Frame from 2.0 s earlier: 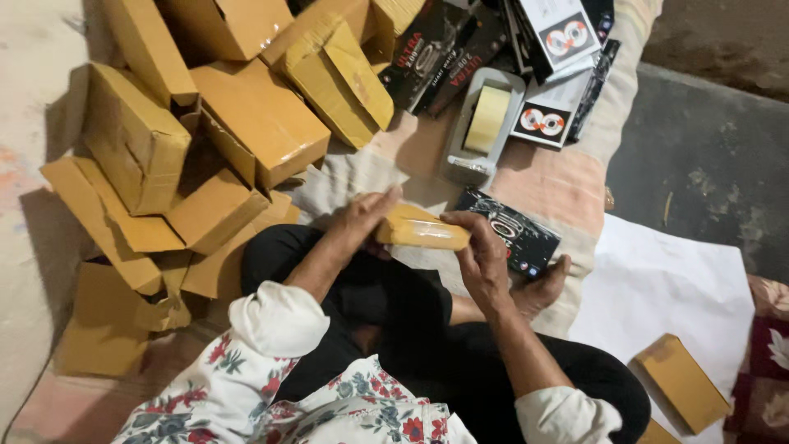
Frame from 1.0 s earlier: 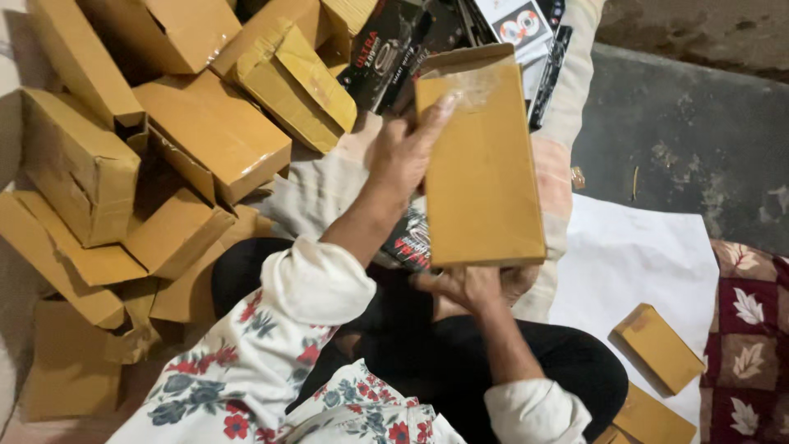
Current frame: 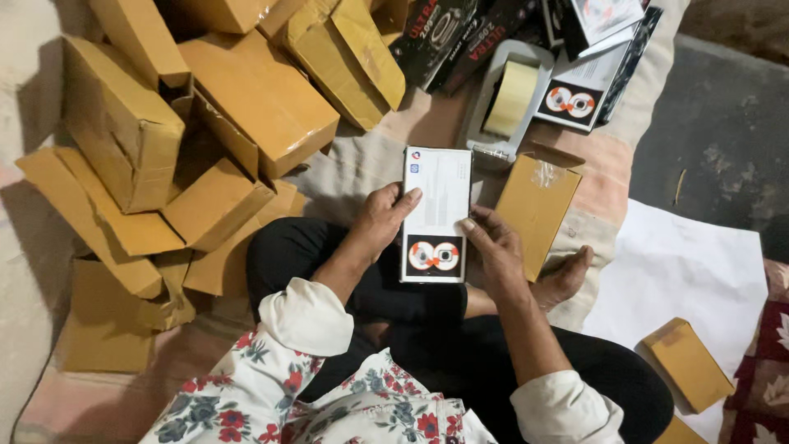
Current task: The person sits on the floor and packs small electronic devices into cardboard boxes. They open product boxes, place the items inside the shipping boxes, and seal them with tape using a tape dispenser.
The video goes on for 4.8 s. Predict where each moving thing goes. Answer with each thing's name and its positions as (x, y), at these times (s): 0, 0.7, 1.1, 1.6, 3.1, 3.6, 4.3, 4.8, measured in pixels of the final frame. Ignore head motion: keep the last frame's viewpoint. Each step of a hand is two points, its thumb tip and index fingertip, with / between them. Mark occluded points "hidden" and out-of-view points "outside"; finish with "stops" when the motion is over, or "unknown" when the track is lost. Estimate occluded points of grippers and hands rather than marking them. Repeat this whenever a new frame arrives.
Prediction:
black ULTRA smartwatch box lid: (447, 238) (424, 199) (438, 203) (429, 201) (404, 156) stops
white box tray with smartwatch, strap and charger: (436, 215) (439, 206) (437, 213) (450, 212) (462, 215) (463, 222) (464, 216) (469, 212)
left hand: (421, 198)/(426, 199) (424, 199)/(421, 188) (440, 212)/(419, 199) (427, 206)/(414, 160) (426, 179)/(419, 166) (454, 202)/(414, 174) (429, 177)/(413, 180) (412, 171)/(413, 188)
right hand: (469, 226)/(467, 212) (446, 225)/(458, 211) (442, 225)/(440, 199) (479, 220)/(453, 203) (514, 213)/(507, 205) (534, 205)/(506, 217) (490, 209)/(507, 212) (457, 232)/(473, 214)

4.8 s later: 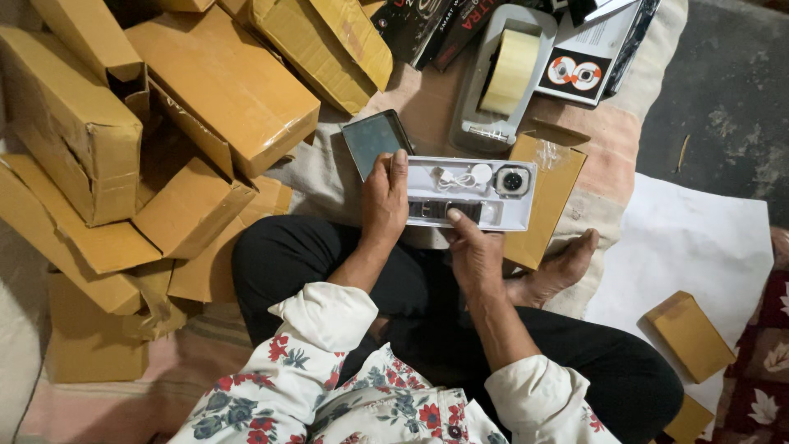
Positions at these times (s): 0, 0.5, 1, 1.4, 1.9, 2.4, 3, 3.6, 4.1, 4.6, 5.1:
black ULTRA smartwatch box lid: (377, 150) (377, 150) (377, 150) (377, 150) (392, 178) (401, 150) (404, 161) (728, 329) (597, 242) (599, 239) (610, 278)
white box tray with smartwatch, strap and charger: (466, 194) (474, 190) (487, 188) (489, 183) (500, 183) (504, 181) (518, 174) (464, 211) (484, 215) hidden hidden
left hand: (402, 154)/(405, 170) (411, 153)/(416, 166) (351, 149)/(381, 152) (368, 148)/(405, 160) (367, 164)/(347, 163) (386, 160)/(374, 130) (402, 172)/(361, 100) (480, 212)/(466, 142) (503, 225)/(480, 150) (454, 248)/(490, 176) (446, 211)/(443, 200)
right hand: (454, 217)/(470, 195) (464, 220)/(466, 212) (476, 213)/(482, 197) (478, 210)/(484, 196) (486, 208)/(491, 197) (498, 202)/(505, 186) (524, 202)/(523, 192) (478, 218)/(471, 206) (503, 204)/(480, 189) (465, 206)/(451, 206) (502, 222)/(541, 179)

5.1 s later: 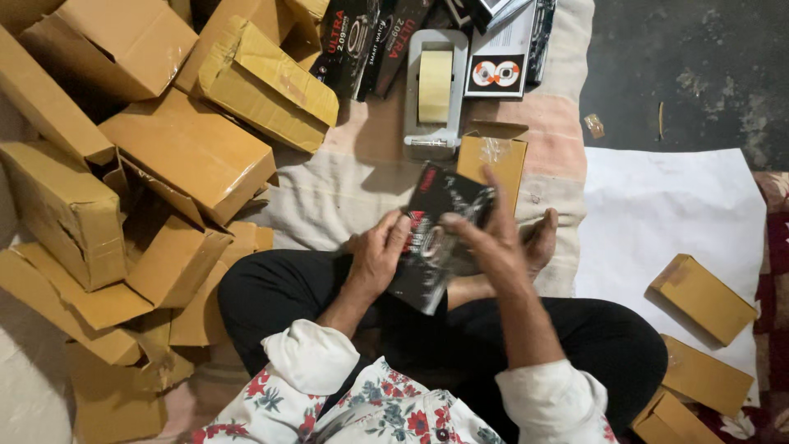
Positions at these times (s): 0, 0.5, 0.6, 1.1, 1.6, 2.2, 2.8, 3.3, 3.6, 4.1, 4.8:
small brown cardboard shipping box: (493, 175) (493, 175) (498, 204) (424, 336) (371, 337) (383, 341) (369, 326) (380, 328) (373, 330) (384, 330) (388, 340)
black ULTRA smartwatch box lid: (440, 237) (611, 195) (625, 186) (484, 198) (462, 208) (429, 242) (473, 206) (476, 205) (464, 226) (414, 252) (417, 283)
left hand: (405, 225)/(406, 217) (516, 213)/(451, 172) (515, 206)/(465, 177) (430, 264)/(418, 263) (417, 231)/(415, 251) (418, 238)/(411, 236) (379, 224)/(389, 217) (390, 232)/(391, 241) (395, 236)/(405, 233) (376, 218)/(373, 220) (418, 297)/(408, 273)
right hand: (453, 223)/(482, 177) (651, 219)/(648, 210) (663, 216)/(656, 208) (529, 204)/(534, 181) (500, 202)/(496, 192) (477, 216)/(479, 177) (519, 206)/(538, 179) (526, 198)/(553, 164) (502, 210)/(512, 176) (415, 264)/(452, 232) (434, 301)/(435, 287)

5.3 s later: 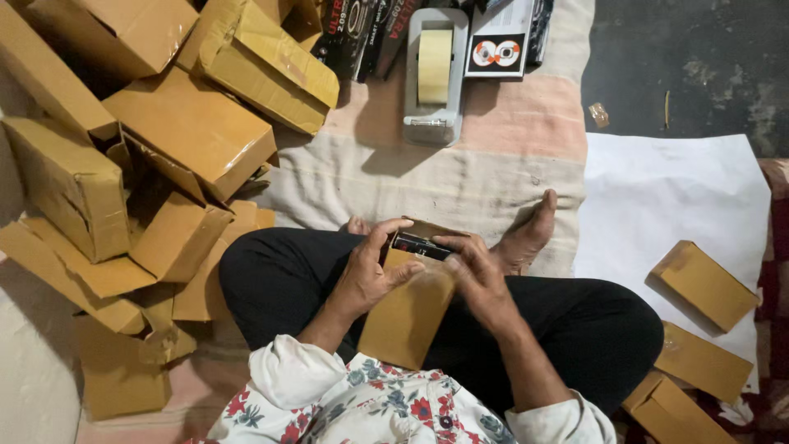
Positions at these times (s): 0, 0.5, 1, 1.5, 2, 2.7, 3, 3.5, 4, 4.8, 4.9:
small brown cardboard shipping box: (408, 306) (418, 315) (412, 314) (411, 312) (413, 312) (413, 307) (411, 310) (411, 310) (411, 303) (437, 217) (437, 216)
black ULTRA smartwatch box lid: (422, 248) (465, 259) (425, 264) (431, 262) (437, 260) hidden hidden hidden hidden hidden hidden
left hand: (422, 270)/(407, 225) (438, 311)/(417, 242) (432, 306)/(408, 233) (425, 257)/(411, 249) (426, 247)/(427, 232) (428, 255)/(417, 240) (425, 260)/(414, 251) (430, 265)/(423, 243) (425, 261)/(419, 237) (420, 157)/(419, 131) (424, 159)/(420, 137)
right hand: (446, 262)/(438, 242) (476, 251)/(477, 236) (438, 276)/(436, 264) (456, 267)/(452, 262) (457, 251)/(457, 237) (459, 253)/(444, 245) (447, 261)/(436, 254) (447, 265)/(439, 254) (447, 262)/(442, 251) (439, 91)/(441, 97) (431, 92)/(438, 99)

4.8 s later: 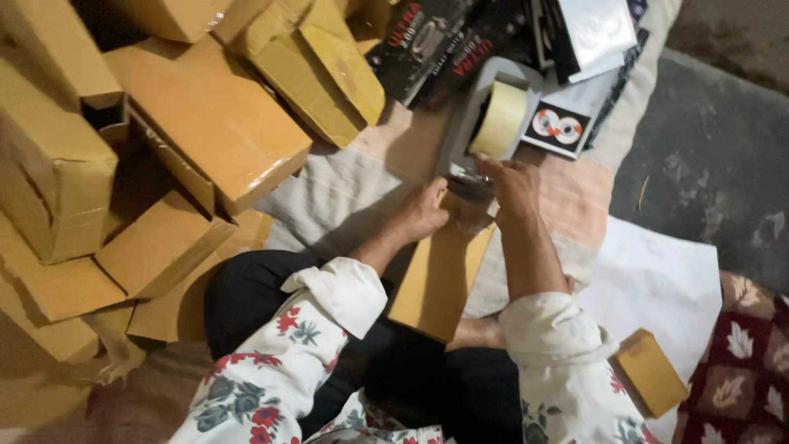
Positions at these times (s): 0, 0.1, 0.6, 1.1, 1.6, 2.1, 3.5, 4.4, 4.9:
small brown cardboard shipping box: (441, 271) (441, 270) (443, 260) (436, 264) (395, 304) (391, 320) (433, 353) (438, 370) (426, 367)
strip of clear tape: hidden hidden (463, 176) (457, 192) (448, 217) hidden (449, 329) (442, 349) hidden
left hand: (439, 208)/(444, 182) (443, 211)/(444, 187) (456, 209)/(447, 196) (447, 204)/(432, 194) (399, 244)/(387, 226) (401, 257)/(389, 242) (429, 353)/(451, 303) (424, 378)/(464, 337) (428, 376)/(429, 347)
right hand: (483, 157)/(481, 161) (476, 155)/(479, 162) (479, 173)/(472, 180) (455, 210)/(452, 219) (445, 208)/(446, 219) (468, 246)/(463, 254) (454, 342)/(459, 365) (434, 381)/(439, 396) (435, 378)/(438, 343)

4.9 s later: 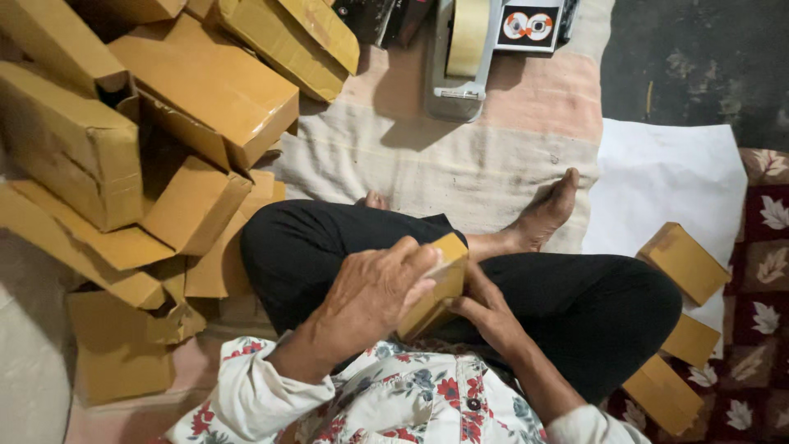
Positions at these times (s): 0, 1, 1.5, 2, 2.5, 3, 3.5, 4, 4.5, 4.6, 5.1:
small brown cardboard shipping box: (432, 287) (455, 199) (442, 200) (433, 186) (437, 181) (434, 183) (436, 175) (429, 195) (443, 187) (444, 184) (431, 181)
left hand: (428, 286)/(422, 260) (413, 144)/(392, 143) (410, 142)/(401, 141) (412, 142)/(398, 155) (434, 164)/(409, 135) (418, 226)/(411, 145) (402, 181)/(409, 147) (406, 197)/(404, 166) (397, 135)/(393, 139) (395, 140)/(389, 139) (393, 142)/(388, 137)
right hand: (447, 300)/(445, 271) (506, 174)/(510, 182) (491, 171)/(491, 181) (443, 173)/(477, 151) (431, 178)/(456, 138) (438, 214)/(461, 154) (441, 209)/(459, 148) (440, 194)/(463, 172) (408, 158)/(412, 151) (408, 158)/(410, 151) (452, 164)/(481, 140)

